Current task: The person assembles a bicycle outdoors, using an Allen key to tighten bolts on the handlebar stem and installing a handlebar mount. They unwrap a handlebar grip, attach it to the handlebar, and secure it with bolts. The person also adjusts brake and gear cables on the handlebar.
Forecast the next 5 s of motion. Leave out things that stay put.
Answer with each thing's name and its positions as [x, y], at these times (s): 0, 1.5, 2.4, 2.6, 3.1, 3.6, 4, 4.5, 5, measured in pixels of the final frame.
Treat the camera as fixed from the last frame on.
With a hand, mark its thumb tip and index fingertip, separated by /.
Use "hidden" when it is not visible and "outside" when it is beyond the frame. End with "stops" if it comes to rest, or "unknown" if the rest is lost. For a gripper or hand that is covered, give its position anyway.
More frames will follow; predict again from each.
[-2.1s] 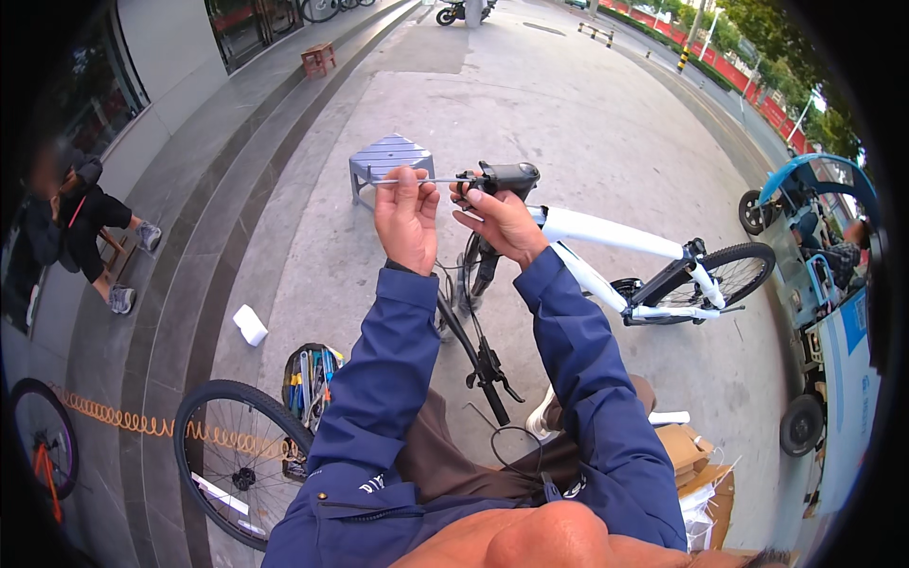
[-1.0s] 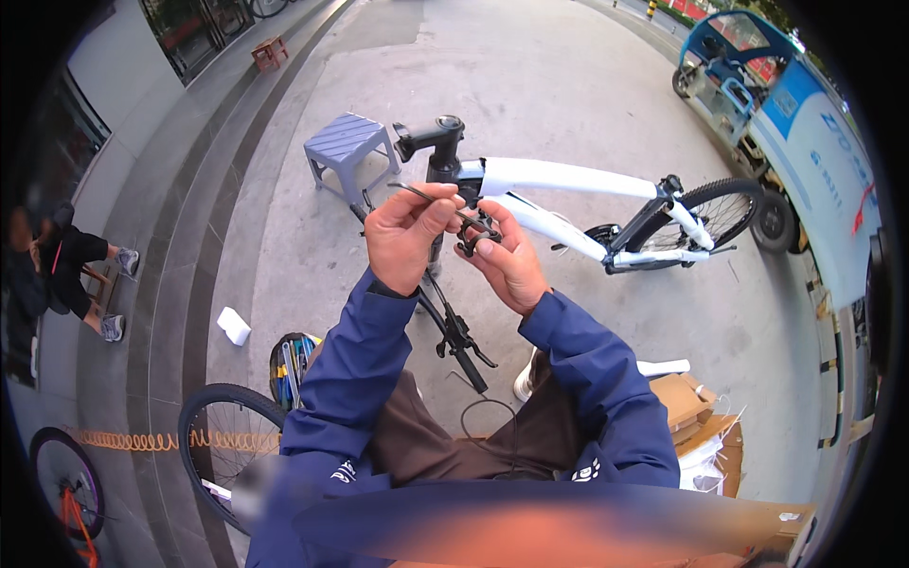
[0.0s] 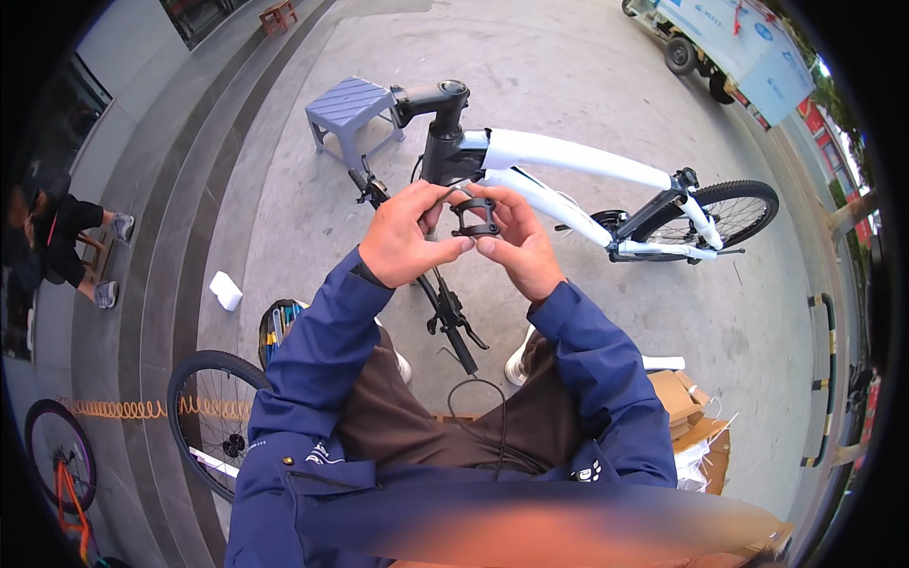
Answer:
silver Allen key: [443, 195] hidden [414, 209] [414, 207] [406, 173] [375, 237] [394, 229] [424, 216] [438, 264]
black stem faceplate: [476, 219] [468, 240] [452, 210] [451, 207] [430, 199] [409, 203] [447, 211] [465, 219] [469, 264]
white foam sleeve: hidden hidden hidden hidden hidden [671, 475] [666, 472] [677, 260] [463, 254]
left hand: [464, 248]/[459, 202] [459, 266]/[459, 224] [443, 224]/[441, 208] [439, 222]/[438, 207] [417, 210]/[418, 190] [402, 195]/[409, 178] [437, 224]/[439, 199] [452, 248]/[452, 210] [446, 289]/[459, 246]
right hand: [477, 244]/[482, 193] [479, 264]/[480, 218] [529, 216]/[510, 229] [523, 219]/[511, 220] [553, 220]/[559, 213] [637, 427]/[644, 427] [631, 479]/[631, 492] [634, 313]/[657, 280] [490, 291]/[475, 256]

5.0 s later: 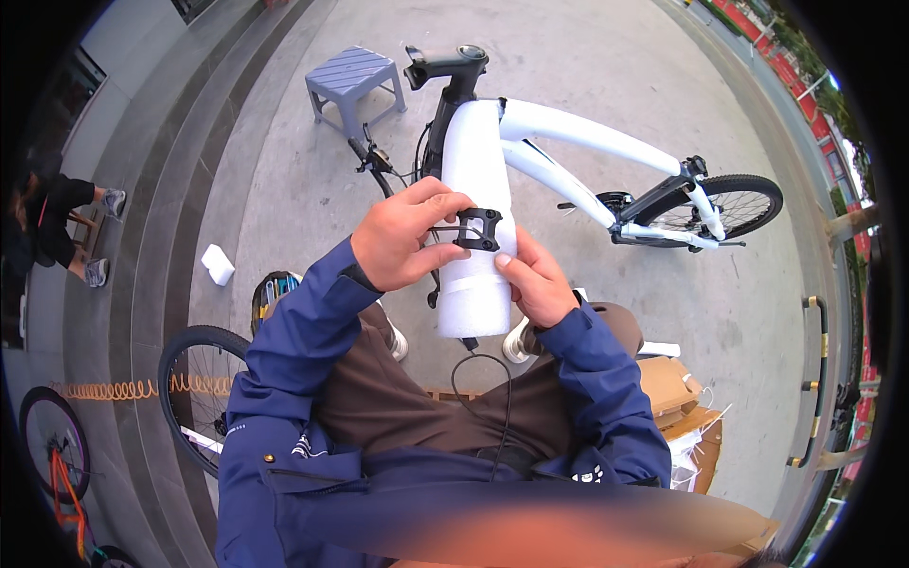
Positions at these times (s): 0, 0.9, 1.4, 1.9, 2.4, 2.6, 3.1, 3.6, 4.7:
silver Allen key: [446, 227] [414, 209] [435, 233] hidden hidden hidden hidden hidden hidden
black stem faceplate: [479, 229] [455, 211] [469, 229] [453, 222] [471, 233] [478, 240] [480, 234] [481, 199] [487, 183]
white foam sleeve: [476, 216] [539, 198] [516, 214] [575, 155] [266, 74] [301, 107] [339, 152] [334, 147] [299, 56]
left hand: [453, 254]/[469, 209] [438, 245]/[438, 199] [457, 256]/[455, 211] [448, 246]/[438, 214] [468, 252]/[458, 225] [471, 257]/[463, 231] [475, 251]/[465, 225] [480, 216]/[470, 191] [487, 198]/[473, 182]
right hand: [498, 259]/[482, 223] [544, 249]/[543, 207] [523, 255]/[515, 215] [591, 188]/[595, 149] [386, 26]/[342, 22] [388, 54]/[347, 54] [401, 62]/[361, 64] [398, 61]/[361, 63] [371, 28]/[352, 10]

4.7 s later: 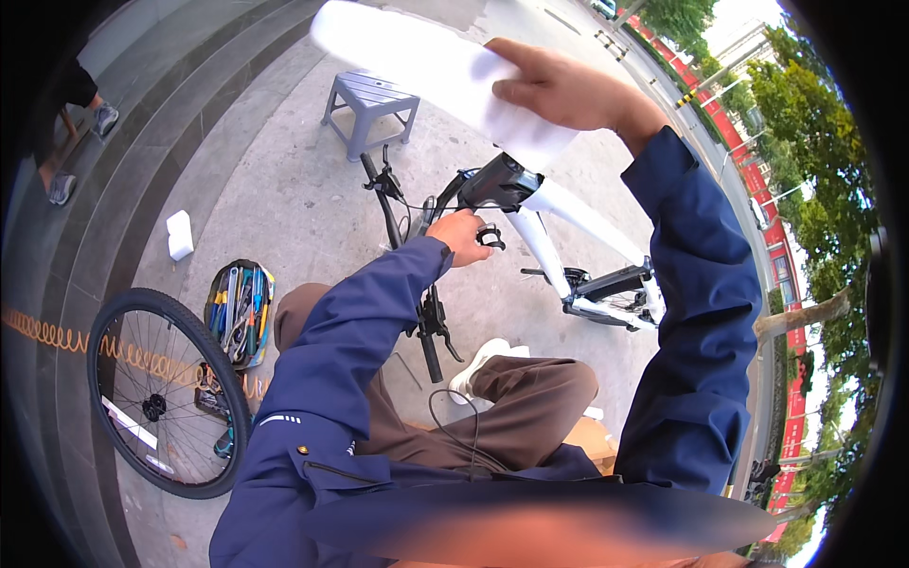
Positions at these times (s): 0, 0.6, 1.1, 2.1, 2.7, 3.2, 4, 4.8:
silver Allen key: hidden hidden hidden hidden hidden hidden [466, 248] [529, 271]
black stem faceplate: [490, 237] [490, 239] [492, 236] [495, 243] [450, 228] [477, 270] [467, 266] [459, 260]
white foam sleeve: [443, 74] [361, 34] [390, 127] [675, 370] [574, 497] [578, 503] hidden hidden
left hand: [489, 250]/[477, 233] [490, 252]/[478, 232] [491, 250]/[479, 230] [482, 258]/[484, 233] [448, 244]/[451, 223] [466, 284]/[475, 252] [458, 281]/[463, 249] [449, 278]/[453, 246]
right hand: [500, 83]/[485, 55] [443, 83]/[454, 55] [475, 134]/[469, 127] [642, 379]/[650, 374] [534, 486]/[542, 489] [523, 501]/[524, 502] [477, 255]/[477, 242] [507, 243]/[511, 226]

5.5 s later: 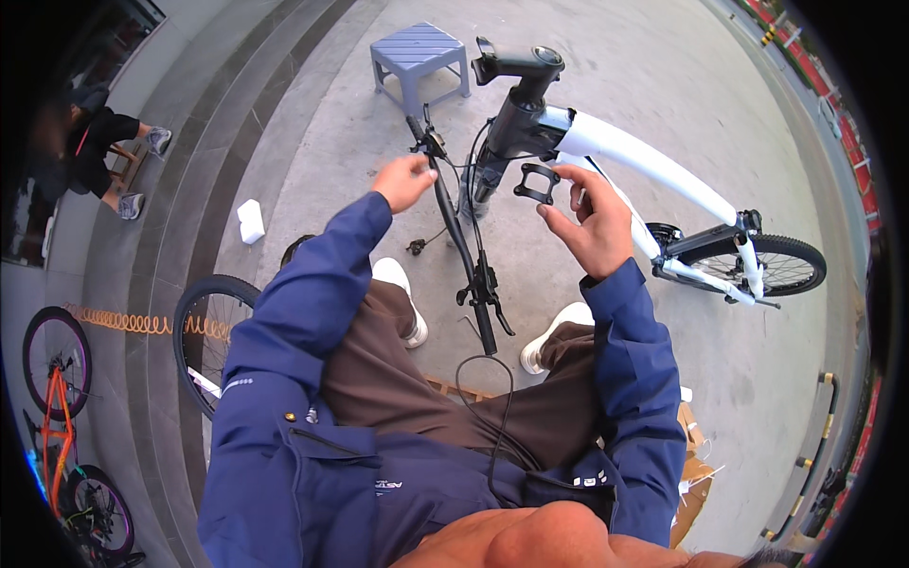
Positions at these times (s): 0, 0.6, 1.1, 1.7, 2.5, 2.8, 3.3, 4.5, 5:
silver Allen key: hidden hidden hidden hidden [571, 256] [592, 259] [636, 249] [573, 44] [571, 48]
black stem faceplate: [537, 183] [553, 179] [552, 171] [553, 167] [522, 216] [559, 202] [609, 177] [498, 22] [493, 28]
black handlebar with brake levers: [452, 224] [409, 216] [342, 166] [404, 125] [427, 94] [420, 91] [440, 76] [419, 36] [423, 40]
left hand: [436, 177]/[428, 160] [409, 186]/[412, 198] [339, 122]/[367, 120] [448, 97]/[441, 112] [449, 71]/[472, 71] [454, 69]/[474, 71] [479, 56]/[504, 59] [481, 60]/[468, 34] [492, 63]/[479, 39]
right hand: [546, 213]/[559, 175] [559, 206]/[573, 173] [554, 195]/[571, 167] [553, 193]/[568, 166] [536, 245]/[535, 201] [565, 241]/[569, 189] [614, 212]/[618, 162] [515, 28]/[513, 23] [510, 37]/[509, 26]

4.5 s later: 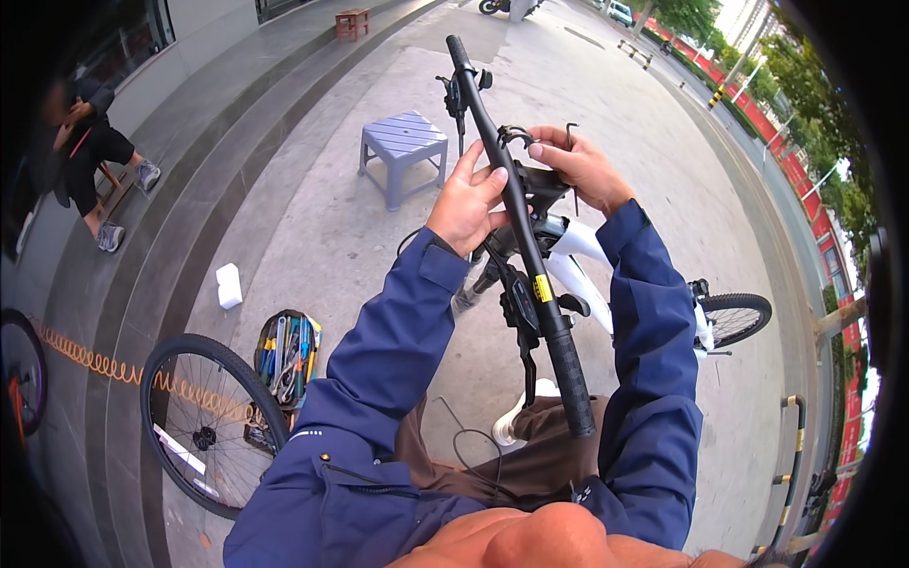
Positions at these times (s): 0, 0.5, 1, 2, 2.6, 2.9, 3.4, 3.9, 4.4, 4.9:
silver Allen key: [572, 163] [571, 167] [570, 174] [587, 170] [511, 133] [455, 139] [436, 153] [431, 156] [446, 163] [449, 141]
black stem faceplate: [516, 138] [512, 144] [506, 153] [513, 176] [514, 175] [513, 184] hidden hidden hidden [514, 189]
black handlebar with brake levers: [503, 168] [504, 166] [508, 166] [515, 179] [514, 178] [516, 190] stops
left hand: [501, 172]/[486, 144] [508, 175]/[494, 148] [507, 176]/[508, 149] [492, 172]/[492, 152] [493, 172]/[495, 154] [493, 171]/[494, 150] [500, 167]/[502, 152] [502, 169]/[500, 150] [503, 169]/[503, 155] [497, 169]/[500, 148]
right hand: [532, 147]/[524, 139] [527, 156]/[523, 141] [524, 169]/[518, 144] [563, 125]/[552, 141] [497, 113]/[493, 100] [453, 146]/[446, 138] [445, 161]/[441, 154] [440, 161]/[442, 159] [453, 167]/[456, 159] [451, 146]/[446, 142]

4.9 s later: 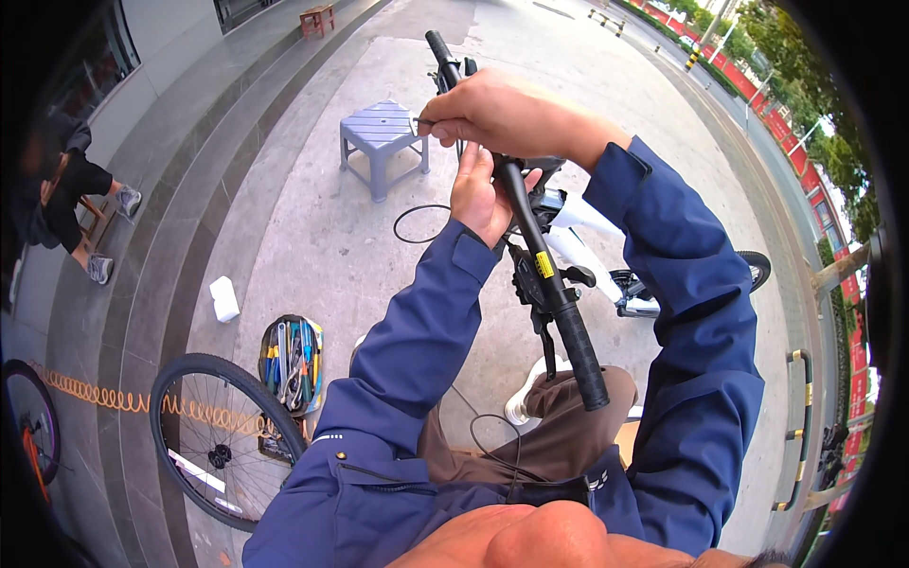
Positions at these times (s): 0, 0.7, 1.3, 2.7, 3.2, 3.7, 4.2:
silver Allen key: [432, 124] [435, 127] [424, 156] [428, 156] [431, 139] [434, 157] [433, 152]
left hand: [483, 147]/[484, 126] [485, 147]/[485, 126] [491, 150]/[488, 134] [497, 148]/[492, 135] [499, 145]/[496, 134] [498, 144]/[503, 137] [497, 148]/[503, 141]
right hand: [435, 128]/[429, 125] [435, 131]/[426, 125] [437, 162]/[429, 157] [448, 159]/[450, 148] [456, 151]/[448, 135] [464, 164]/[459, 149] [464, 160]/[464, 147]

